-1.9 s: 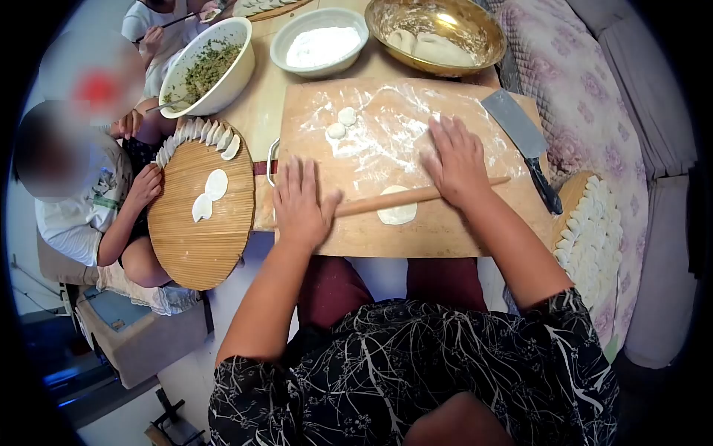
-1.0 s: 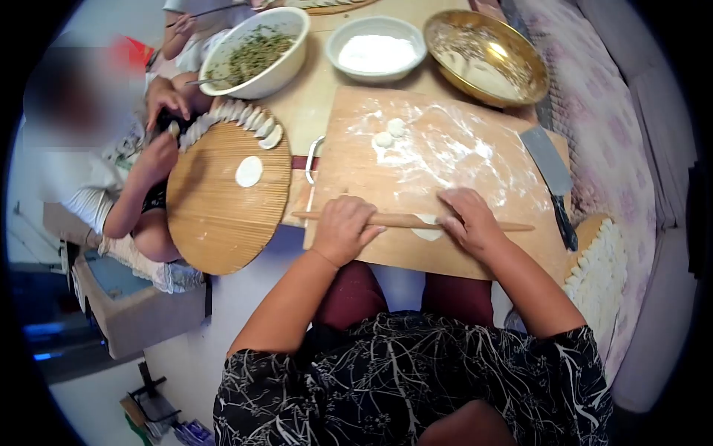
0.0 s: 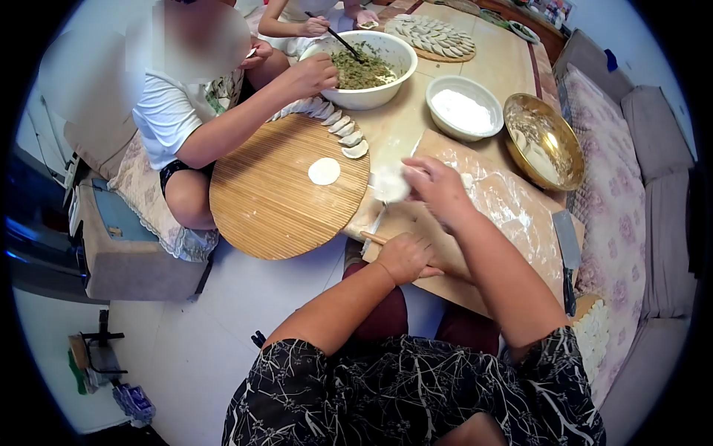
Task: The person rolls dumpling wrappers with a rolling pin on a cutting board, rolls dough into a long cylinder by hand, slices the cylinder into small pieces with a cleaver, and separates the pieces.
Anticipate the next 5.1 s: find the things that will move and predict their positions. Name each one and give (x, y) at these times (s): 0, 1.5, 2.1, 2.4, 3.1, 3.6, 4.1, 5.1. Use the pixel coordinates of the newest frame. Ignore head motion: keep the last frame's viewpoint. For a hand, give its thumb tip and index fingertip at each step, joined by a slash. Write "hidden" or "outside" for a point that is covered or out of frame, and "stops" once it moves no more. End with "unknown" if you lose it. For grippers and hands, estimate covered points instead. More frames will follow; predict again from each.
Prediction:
wooden rolling pin: (443, 269) (456, 275) (458, 278) (469, 271) (474, 249) (476, 258) (474, 271) (475, 263)
round dumpling wrapper: (389, 183) (320, 178) stops
small dough piece: (466, 180) (500, 252) (487, 261) (481, 266) stops
left hand: (437, 270)/(428, 252) (438, 273)/(429, 257) (440, 275)/(429, 259) (441, 272)/(429, 256) (447, 219)/(441, 181) (446, 233)/(440, 195) (439, 264)/(440, 226) (448, 261)/(455, 229)
right hand: (404, 167)/(401, 165) (506, 256)/(505, 255) (469, 236)/(480, 205) (504, 267)/(511, 245) unknown

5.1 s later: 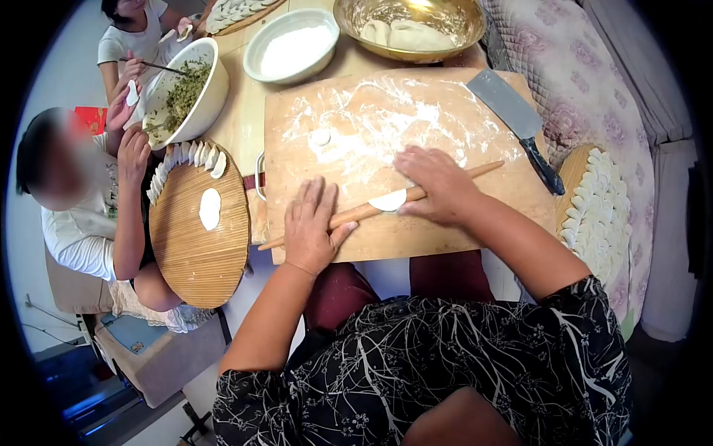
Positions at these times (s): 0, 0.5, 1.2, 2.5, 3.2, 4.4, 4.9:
wooden rolling pin: (381, 205) (389, 232) (394, 209) (395, 214) (379, 211) (351, 225) (350, 228)
small dough piece: (389, 201) (405, 197) (410, 197) (410, 199) (413, 200) (211, 215) (211, 215)
left hand: (351, 219)/(334, 184) (359, 244)/(355, 229) (365, 234)/(346, 196) (359, 248)/(341, 207) (354, 220)/(335, 209) (361, 231)/(342, 198) (361, 235)/(336, 223)
right hand: (403, 200)/(400, 152) (411, 181)/(414, 191) (459, 219)/(458, 172) (455, 231)/(457, 184) (420, 212)/(424, 177) (274, 173)/(262, 154) (334, 145)/(322, 130)

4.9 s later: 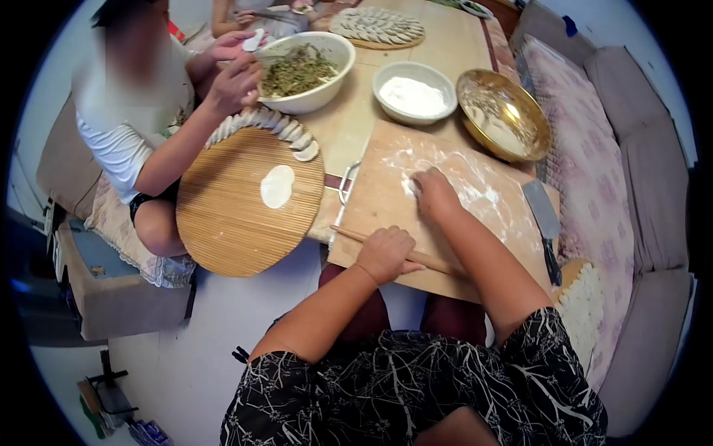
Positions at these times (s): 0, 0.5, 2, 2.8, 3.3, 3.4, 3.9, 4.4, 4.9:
wooden rolling pin: (414, 256) (427, 262) (442, 236) (445, 231) (442, 265) (440, 270) (439, 278) (443, 268) (444, 256)
small dough piece: (413, 185) (463, 227) (459, 244) (456, 245) (458, 248) (452, 249) (479, 218) (454, 253) (452, 250)
left hand: (420, 265)/(405, 248) (418, 265)/(406, 248) (414, 214)/(403, 176) (410, 203)/(399, 167) (411, 269)/(418, 254) (411, 273)/(419, 259) (418, 278)/(424, 265) (422, 272)/(426, 255) (414, 252)/(408, 215)
right hand: (421, 188)/(416, 172) (463, 224)/(464, 220) (482, 216)/(494, 193) (479, 206)/(490, 181) (458, 245)/(462, 224) (456, 242)/(459, 231) (480, 233)/(479, 232) (479, 251)/(485, 234) (476, 245)/(485, 216)

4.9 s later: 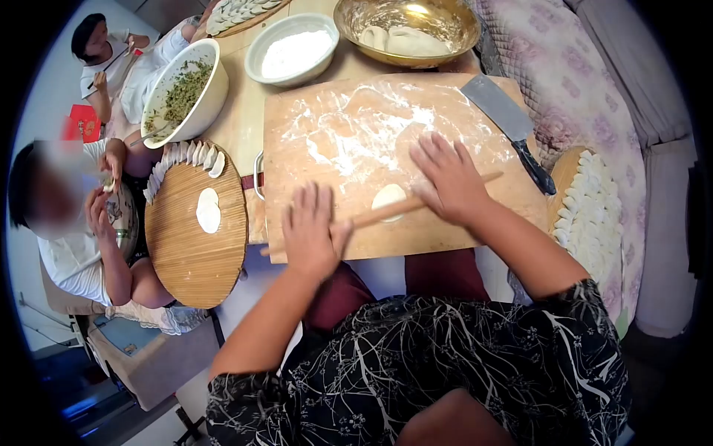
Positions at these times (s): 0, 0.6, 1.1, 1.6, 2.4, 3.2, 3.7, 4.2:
wooden rolling pin: (383, 213) (380, 203) (371, 193) (372, 183) (376, 214) (367, 192) (367, 195) (348, 219)
left hand: (347, 221)/(323, 185) (342, 207)/(318, 173) (331, 181)/(303, 151) (323, 169)/(298, 141) (351, 225)/(340, 196) (323, 178)/(296, 149) (327, 188)/(298, 157) (352, 231)/(329, 225)
right hand: (420, 184)/(419, 145) (410, 173)/(411, 136) (402, 152)/(406, 117) (398, 144)/(403, 109) (406, 207)/(401, 170) (407, 168)/(409, 132) (413, 189)/(413, 147) (386, 199)/(395, 187)

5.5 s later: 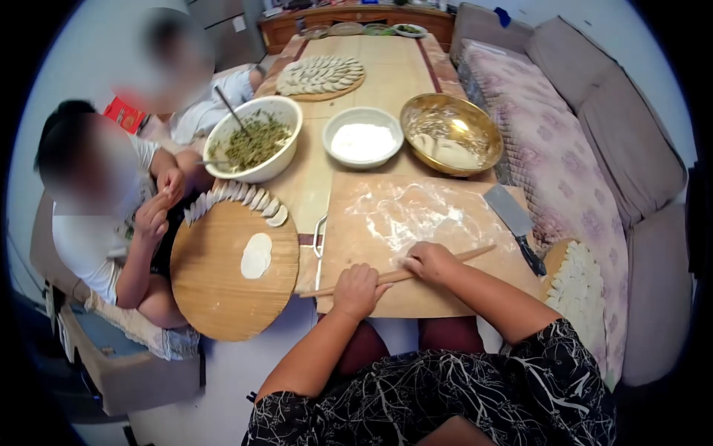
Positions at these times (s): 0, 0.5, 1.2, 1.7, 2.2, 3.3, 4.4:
wooden rolling pin: (399, 274) (399, 266) (396, 274) (396, 273) (406, 263) (398, 197) (398, 197)
long piece of dough: (424, 144) (424, 144) (422, 146) (425, 140) (462, 136) (460, 261) (496, 343)
left hand: (390, 285)/(375, 280) (382, 276)/(378, 261) (381, 279)/(380, 262) (380, 278)/(381, 262) (381, 271)/(381, 256) (460, 253)/(461, 246) (490, 363)/(490, 330)
right hand: (403, 262)/(412, 260) (436, 217)/(438, 203) (419, 142)/(427, 138) (428, 134)/(429, 122) (468, 118)/(464, 113) (473, 257)/(475, 236) (537, 327)/(513, 320)

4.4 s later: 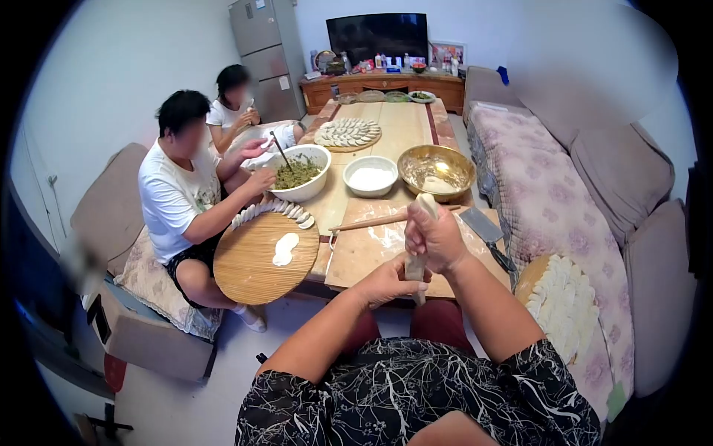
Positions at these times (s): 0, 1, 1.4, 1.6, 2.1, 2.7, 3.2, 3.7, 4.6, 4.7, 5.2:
long piece of dough: (418, 250) (402, 286) (423, 303) (430, 291) (394, 277) (404, 274) (415, 250) (415, 257) (420, 261) (419, 271) (420, 259)
left hand: (426, 280)/(428, 262) (433, 301)/(432, 263) (445, 307)/(442, 282) (444, 297)/(443, 252) (381, 224)/(387, 252) (380, 271)/(372, 266) (405, 234)/(394, 216) (407, 254)/(402, 233) (396, 269)/(391, 247) (394, 283)/(390, 261) (391, 259)/(382, 235)
right hand: (412, 202)/(409, 213) (379, 251)/(384, 237) (437, 215)/(437, 262) (440, 203)/(427, 252) (396, 315)/(394, 288) (440, 277)/(437, 265) (417, 231)/(425, 213) (416, 253)/(421, 235) (438, 267)/(443, 246) (442, 290)/(445, 267) (446, 260)/(450, 240)

